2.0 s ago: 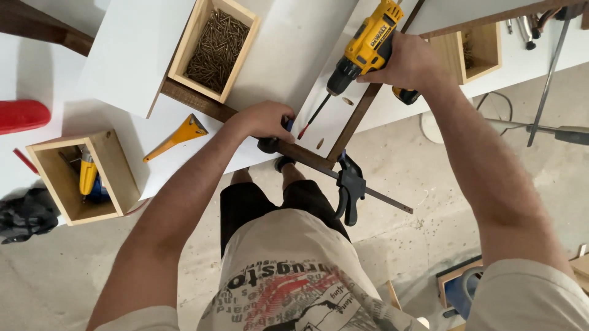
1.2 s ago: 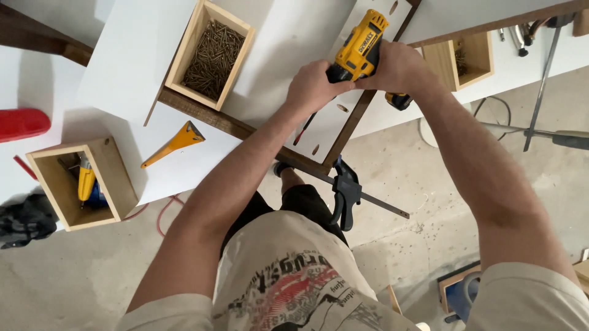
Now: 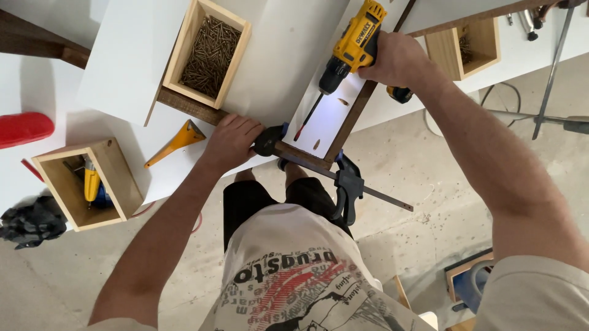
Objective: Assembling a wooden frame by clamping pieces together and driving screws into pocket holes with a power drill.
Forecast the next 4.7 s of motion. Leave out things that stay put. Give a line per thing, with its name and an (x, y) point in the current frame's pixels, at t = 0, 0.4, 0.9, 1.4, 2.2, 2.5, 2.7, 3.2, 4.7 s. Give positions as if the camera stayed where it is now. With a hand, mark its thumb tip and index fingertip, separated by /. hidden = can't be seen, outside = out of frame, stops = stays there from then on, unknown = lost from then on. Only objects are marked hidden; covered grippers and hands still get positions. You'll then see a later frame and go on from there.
yellow cordless drill: (357, 44) (359, 46) (396, 59) (468, 212) (412, 262) (409, 271) (412, 271) (409, 252) (400, 245)
left hand: (258, 140)/(263, 130) (260, 143)/(263, 129) (256, 148)/(261, 130) (281, 149)/(271, 131) (305, 154)/(302, 129) (312, 157)/(304, 136) (306, 127)/(292, 119) (207, 69)/(208, 72) (292, 155)/(293, 147)
right hand: (364, 71)/(375, 55) (352, 81)/(367, 56) (372, 97)/(412, 78) (429, 204)/(447, 209) (380, 245)/(393, 259) (378, 251)/(389, 266) (381, 251)/(393, 265) (374, 238)/(390, 251) (369, 237)/(384, 248)

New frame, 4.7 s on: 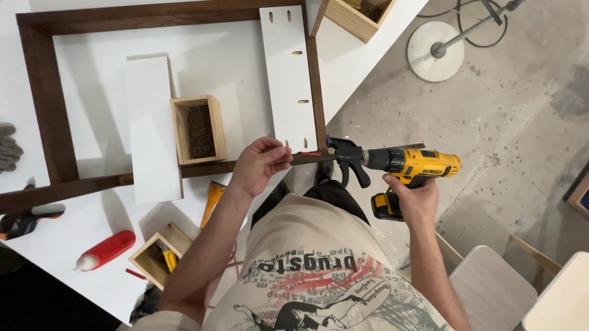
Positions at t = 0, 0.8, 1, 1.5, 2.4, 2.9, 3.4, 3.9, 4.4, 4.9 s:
yellow cordless drill: (414, 167) (423, 127) (399, 69) (313, 43) (306, 46) (306, 47) (306, 50) stops
small screw: (294, 154) (303, 145) (310, 140) (309, 138) (306, 139) (307, 142) hidden hidden hidden hidden
left hand: (283, 151)/(280, 145) (304, 146)/(299, 144) (313, 144)/(311, 136) (311, 139)/(309, 132) (311, 145)/(303, 136) (289, 154)/(291, 140) stops
right hand: (384, 176)/(405, 178) (390, 148)/(421, 138) (380, 105)/(411, 80) (325, 73)/(336, 45) (320, 77)/(326, 49) (325, 67)/(326, 48) (325, 65)/(327, 51) (324, 67)/(327, 52) stops

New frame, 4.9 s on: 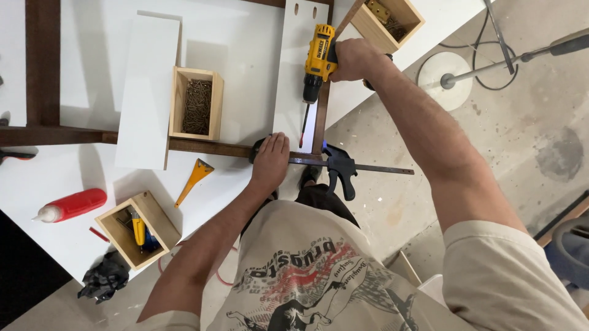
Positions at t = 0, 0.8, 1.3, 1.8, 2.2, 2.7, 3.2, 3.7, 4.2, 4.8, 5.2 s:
yellow cordless drill: (319, 58) (320, 58) (321, 59) (320, 59) (320, 54) (369, 87) (428, 114) (382, 52) stops
left hand: (281, 152)/(287, 138) (281, 151)/(286, 138) (282, 152)/(287, 138) (283, 152)/(287, 139) (280, 155)/(284, 151) (272, 158)/(269, 154) (267, 153)/(254, 144) (260, 143)/(256, 141) (271, 144)/(263, 141) stops
right hand: (333, 80)/(337, 64) (334, 80)/(337, 64) (333, 80)/(338, 64) (328, 88)/(335, 64) (327, 82)/(337, 59) (353, 107)/(370, 82) (398, 116)/(403, 114) (362, 61)/(372, 56) (340, 164)/(362, 162) (322, 170)/(354, 171) (323, 170)/(352, 172)

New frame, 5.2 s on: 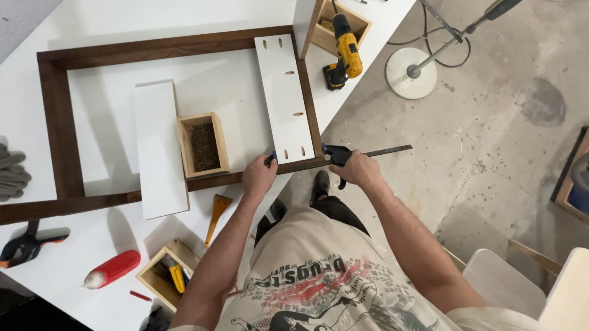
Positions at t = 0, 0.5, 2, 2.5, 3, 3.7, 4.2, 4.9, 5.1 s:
black bar clamp with blue pads: (339, 157) (342, 154) outside (84, 293) (79, 299) (83, 296) stops
wooden box of screws: (202, 145) (202, 145) (202, 145) (202, 145) (199, 143) (247, 167) (235, 221) (195, 245) (212, 256)
yellow scraper: (218, 212) (218, 212) (218, 212) (218, 212) (218, 212) (219, 201) (193, 227) (166, 249) (166, 249)
wooden box of hand tools: (171, 275) (171, 275) (171, 275) (171, 275) (171, 275) (171, 275) (171, 275) (157, 287) (160, 284)
left hand: (276, 160)/(270, 160) (272, 159)/(267, 157) outside (118, 304)/(107, 306) (114, 318)/(97, 321) (219, 216)/(213, 211) (197, 240)/(198, 246) (174, 259)/(152, 264) (176, 258)/(153, 262)
right hand: (330, 167)/(356, 161) (332, 163)/(360, 159) (296, 231)/(291, 225) (262, 216)/(265, 212) (208, 158)/(230, 147) (275, 172)/(275, 168) (255, 222)/(247, 204) (206, 239)/(206, 213) (176, 192)/(187, 191)

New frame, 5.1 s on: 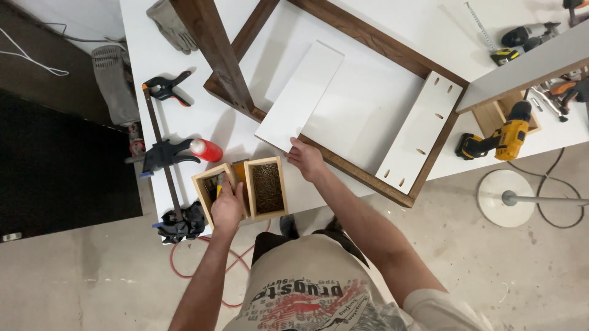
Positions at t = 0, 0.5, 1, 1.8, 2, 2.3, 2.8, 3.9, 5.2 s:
yellow cordless drill: (506, 137) (506, 137) (506, 137) (506, 137) (506, 137) (506, 137) (513, 138) (583, 120) outside
plain white board: (300, 96) (325, 105) (291, 196) (230, 197) (232, 198) (243, 197) (252, 202) stops
left hand: (241, 185)/(224, 175) (243, 185)/(230, 174) (278, 206)/(271, 191) (210, 213)/(220, 217) (218, 212)/(229, 222) (267, 203)/(275, 211) (380, 205)/(373, 196) (387, 212)/(375, 185) (384, 194)/(379, 170)
right hand: (289, 139)/(290, 145) (308, 162)/(316, 159) (354, 222)/(355, 210) (293, 178)/(291, 170) (297, 179)/(299, 169) (356, 189)/(355, 187) (499, 150)/(525, 150) (579, 134)/outside outside

